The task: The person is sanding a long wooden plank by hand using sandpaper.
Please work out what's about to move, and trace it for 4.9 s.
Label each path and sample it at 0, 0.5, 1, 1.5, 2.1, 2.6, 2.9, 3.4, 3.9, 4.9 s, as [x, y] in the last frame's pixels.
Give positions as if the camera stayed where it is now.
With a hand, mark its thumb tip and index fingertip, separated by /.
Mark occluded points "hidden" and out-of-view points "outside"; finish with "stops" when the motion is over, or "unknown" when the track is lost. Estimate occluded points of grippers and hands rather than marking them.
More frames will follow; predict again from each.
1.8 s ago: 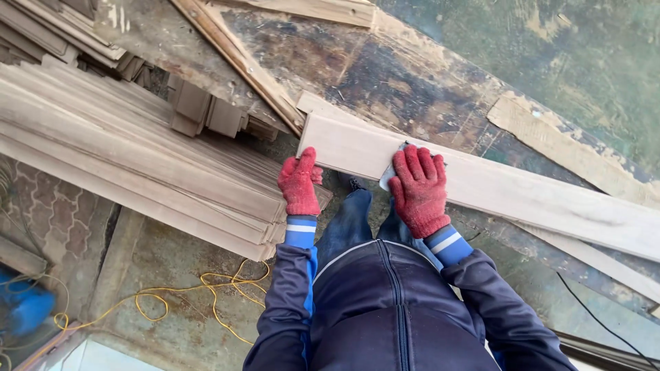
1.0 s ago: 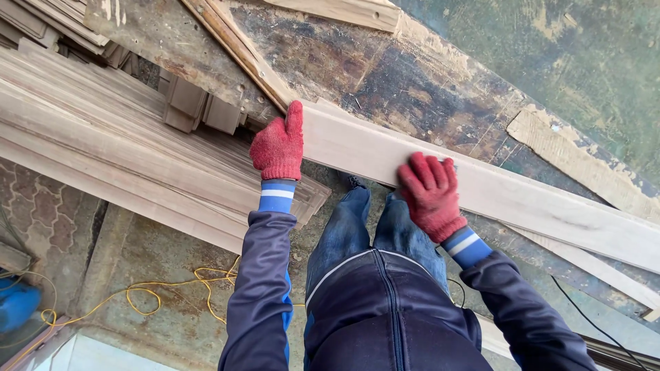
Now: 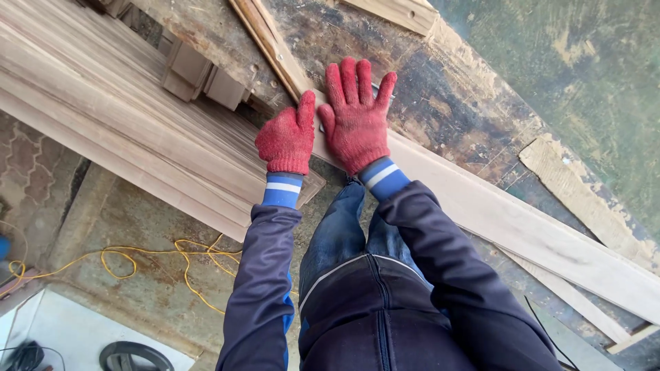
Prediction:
long pale wooden plank: [503, 218] [503, 220] [499, 219] [502, 219] [501, 219] [494, 209] [486, 209] [482, 204] [495, 216] [484, 213]
folded blue-grey sandpaper: [356, 111] [394, 147] [423, 185] [410, 163] [426, 176] [360, 111] [522, 211] [419, 158] [470, 197] [400, 167]
left hand: [310, 100]/[297, 127] [309, 95]/[301, 130] [309, 95]/[301, 130] [310, 95]/[300, 131] [308, 94]/[300, 129] [304, 89]/[296, 112] [304, 88]/[295, 112] [306, 85]/[293, 109] [306, 90]/[298, 110] [296, 88]/[292, 112]
right hand: [320, 107]/[334, 66] [361, 129]/[378, 91] [398, 207]/[401, 183] [387, 185]/[387, 162] [406, 196]/[403, 179] [331, 137]/[332, 105] [498, 207]/[520, 186] [385, 175]/[397, 145] [433, 215]/[445, 188] [368, 187]/[376, 159]

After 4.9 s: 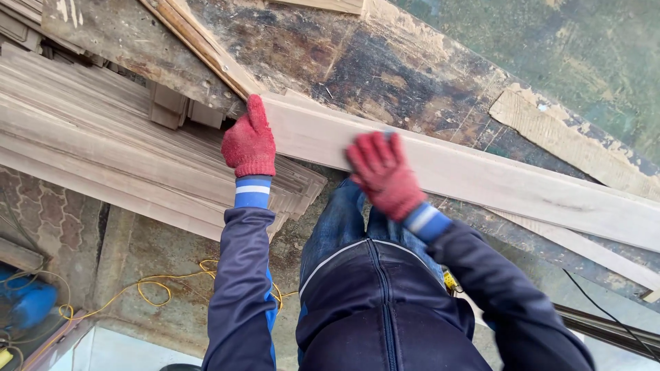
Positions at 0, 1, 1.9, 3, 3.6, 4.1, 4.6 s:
long pale wooden plank: [478, 178] [472, 175] [514, 179] [496, 177] [473, 173] [470, 173] [460, 160]
folded blue-grey sandpaper: [375, 150] [346, 121] [533, 185] [490, 173] [492, 174] [617, 208] [611, 197]
left hand: [253, 98]/[262, 121] [247, 96]/[248, 119] [455, 120]/[428, 89] [448, 114]/[430, 82] [434, 119]/[430, 87] [424, 117]/[418, 85] [424, 100]/[419, 67]
right hand: [348, 177]/[348, 147] [324, 156]/[321, 122] [501, 202]/[512, 175] [471, 203]/[473, 175] [473, 205]/[477, 174] [577, 217]/[599, 195] [570, 211]/[593, 185]

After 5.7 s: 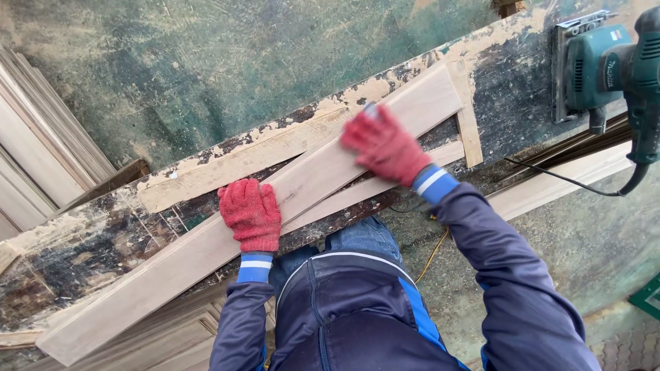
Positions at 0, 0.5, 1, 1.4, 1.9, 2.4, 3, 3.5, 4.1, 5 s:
long pale wooden plank: [247, 216] [243, 214] [235, 222] [234, 221] [232, 219] [236, 217] [233, 214] [229, 218] [223, 228] [221, 230]
folded blue-grey sandpaper: [368, 125] [343, 141] [363, 137] [391, 128] [390, 123] [382, 127] [413, 106] [428, 102] [402, 124] [383, 133]
left hand: [270, 183]/[257, 178] [266, 184]/[251, 175] [263, 182]/[248, 173] [265, 180]/[249, 173] [263, 180]/[248, 171] [260, 181]/[245, 172] [261, 178]/[247, 169] [263, 178]/[249, 170] stops
right hand: [352, 162]/[334, 135] [320, 175]/[313, 142] [337, 153]/[349, 122] [364, 136]/[383, 110] [366, 123]/[391, 102] [365, 123]/[389, 103] [405, 100]/[432, 86] [412, 110]/[431, 86] [387, 142]/[386, 109] [372, 162]/[365, 147]

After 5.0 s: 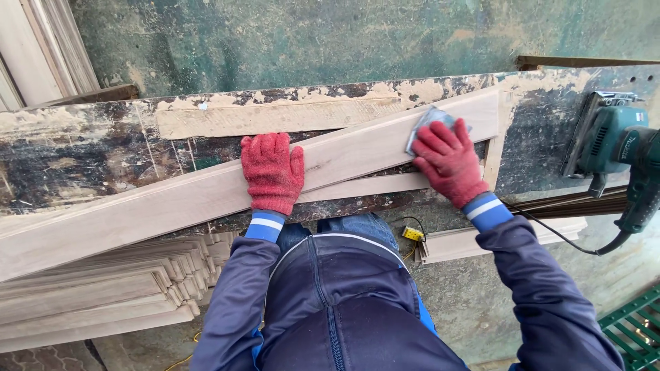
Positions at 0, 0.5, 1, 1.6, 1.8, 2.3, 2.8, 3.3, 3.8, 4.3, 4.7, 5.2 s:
long pale wooden plank: [239, 185] [250, 184] [261, 179] [250, 181] [254, 180] [252, 183] [251, 182] [255, 183] [251, 183] [248, 181] [242, 186] [231, 196]
folded blue-grey sandpaper: [434, 134] [356, 170] [326, 159] [391, 140] [339, 153] [460, 122] [453, 119] [352, 160] [458, 128] [313, 166] [376, 160] [248, 202]
left hand: [302, 149]/[288, 135] [280, 151]/[269, 138] [217, 152]/[167, 136] [216, 153]/[168, 135] [215, 154]/[174, 135] [219, 153]/[176, 136] [214, 155]/[174, 138] [220, 156]/[177, 138] [225, 155]/[181, 138] [219, 151]/[178, 137] [231, 149]/[189, 134] [111, 186]/[58, 192]
right hand: [412, 159]/[410, 142] [348, 169]/[345, 150] [253, 164]/[254, 120] [346, 113]/[368, 78] [278, 149]/[285, 111] [450, 82]/[482, 57] [429, 79]/[468, 50] [285, 164]/[294, 121] [437, 87]/[481, 60] [297, 145]/[279, 119] [367, 135]/[372, 104] [233, 192]/[212, 167]

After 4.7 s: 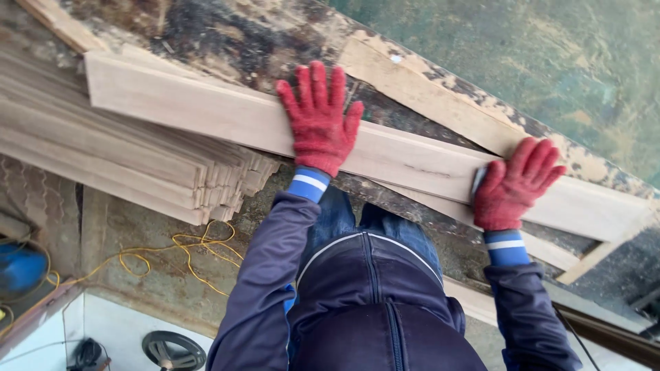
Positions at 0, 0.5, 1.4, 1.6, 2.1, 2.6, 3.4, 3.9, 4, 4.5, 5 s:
long pale wooden plank: [356, 145] [346, 152] [241, 131] [227, 124] [223, 129] [234, 131] [219, 129] [164, 117] [148, 114] [157, 111] [187, 114]
folded blue-grey sandpaper: [495, 188] [362, 167] [255, 138] [284, 144] [196, 133] [181, 123] [160, 108] [143, 112] [127, 102] [99, 83] [65, 65]
left hand: [363, 103]/[339, 67] [229, 75]/[186, 54] [111, 61]/[69, 33] [104, 61]/[66, 35] [106, 61]/[66, 34] [105, 59]/[66, 33] [68, 74]/[25, 58] [79, 88]/[95, 107] [76, 89]/[94, 108] [90, 86]/[104, 102] [90, 91]/[104, 102]
right hand: [498, 160]/[531, 138] [345, 147]/[349, 114] [247, 121]/[236, 83] [277, 124]/[275, 87] [179, 128]/[165, 84] [160, 119]/[139, 78] [140, 98]/[131, 61] [128, 105]/[131, 70] [113, 97]/[111, 59] [81, 75]/[81, 35] [43, 55]/[22, 14]

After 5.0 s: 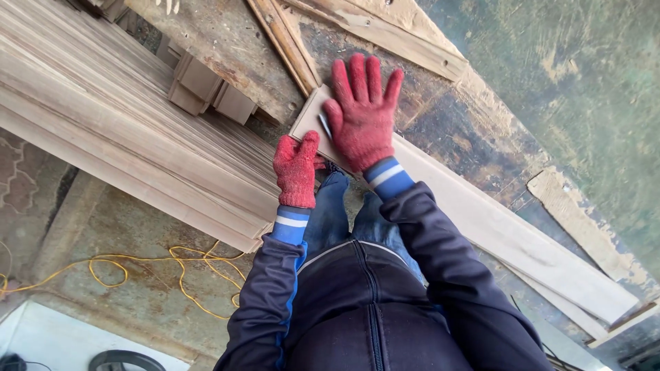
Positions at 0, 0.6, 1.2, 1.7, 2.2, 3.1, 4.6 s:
long pale wooden plank: [480, 222] [484, 221] [493, 225] [493, 223] [496, 228] [477, 225] [483, 221]
folded blue-grey sandpaper: [349, 124] [396, 159] [448, 201] [456, 194] [446, 197] [412, 173] [401, 162]
left hand: [311, 133]/[307, 143] [314, 134]/[309, 143] [319, 135]/[314, 145] [323, 137]/[318, 142] [317, 137]/[311, 144] [310, 129]/[304, 136] [310, 127]/[304, 135]
right hand: [322, 101]/[334, 62] [377, 131]/[398, 99] [438, 176]/[462, 154] [438, 169]/[469, 141] [416, 179]/[441, 145] [377, 189]/[380, 166] [368, 188]/[368, 159]

